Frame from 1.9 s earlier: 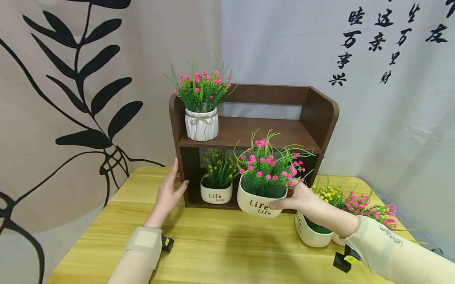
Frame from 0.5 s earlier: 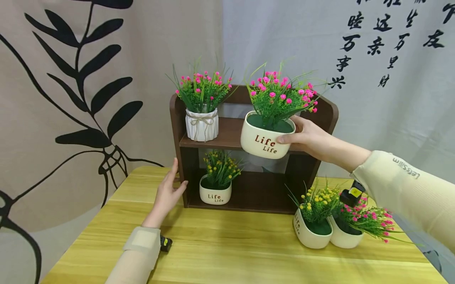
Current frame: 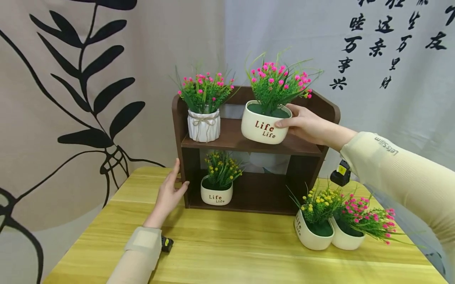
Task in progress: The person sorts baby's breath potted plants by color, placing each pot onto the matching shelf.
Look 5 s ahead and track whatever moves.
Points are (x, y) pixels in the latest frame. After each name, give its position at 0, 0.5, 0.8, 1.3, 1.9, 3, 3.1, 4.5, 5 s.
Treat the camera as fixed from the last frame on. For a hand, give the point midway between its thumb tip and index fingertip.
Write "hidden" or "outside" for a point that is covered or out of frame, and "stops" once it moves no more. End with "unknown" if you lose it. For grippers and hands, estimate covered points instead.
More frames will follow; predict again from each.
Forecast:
pink flowers in cream "Life" pot: (268, 113) (264, 111) (262, 114) (258, 119) (254, 118) (248, 118) stops
right hand: (272, 116) (268, 114) (266, 115) (265, 118) (261, 118) (255, 117) (256, 117) (295, 244) (321, 248)

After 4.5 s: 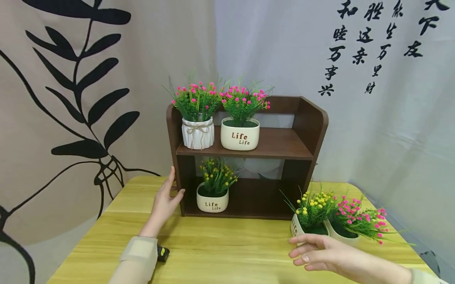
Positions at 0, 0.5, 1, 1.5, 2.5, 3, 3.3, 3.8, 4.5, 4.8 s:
yellow flowers in cream "Life" pot: (311, 225) (311, 225) (311, 225) (310, 225) (309, 226) (305, 229) (303, 230) (295, 222) (283, 217) (276, 215)
right hand: (291, 246) (316, 249) (322, 240) (316, 234) (307, 227) (306, 231) (304, 232) (297, 225) (285, 222) (278, 219)

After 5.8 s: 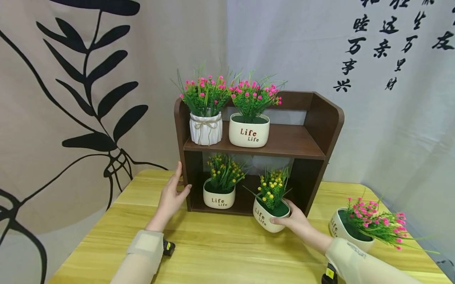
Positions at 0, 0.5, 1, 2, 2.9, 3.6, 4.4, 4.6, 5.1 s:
yellow flowers in cream "Life" pot: (272, 206) (267, 200) (265, 198) (267, 191) (263, 190) stops
right hand: (272, 208) (268, 202) (267, 198) (273, 193) (268, 191) (291, 208) (337, 242) (346, 248) (361, 252)

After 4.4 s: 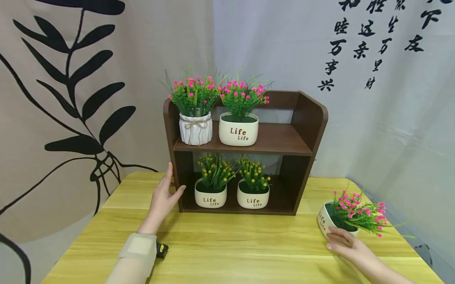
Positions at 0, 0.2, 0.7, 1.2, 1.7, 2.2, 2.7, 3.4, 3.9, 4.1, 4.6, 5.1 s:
leaning pink flowers in cream "Life" pot: (342, 219) (342, 219) (342, 219) (340, 219) (339, 219) (336, 216) (335, 205) (331, 203) (323, 192) (321, 186) (318, 171) (314, 158)
right hand: (324, 235) (333, 240) (347, 243) unknown

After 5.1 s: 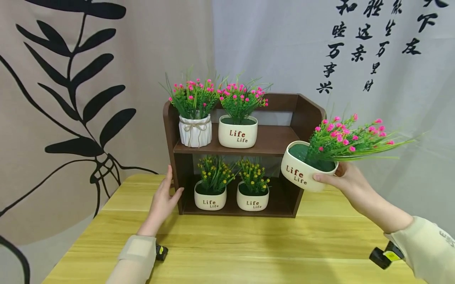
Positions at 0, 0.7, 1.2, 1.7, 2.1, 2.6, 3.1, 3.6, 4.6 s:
leaning pink flowers in cream "Life" pot: (313, 159) (306, 146) (293, 139) (284, 134) (282, 131) (282, 128) (282, 126) (279, 125) (279, 123)
right hand: (314, 172) (309, 157) (294, 147) (287, 136) (287, 131) (290, 126) (289, 124) (286, 123) (285, 120)

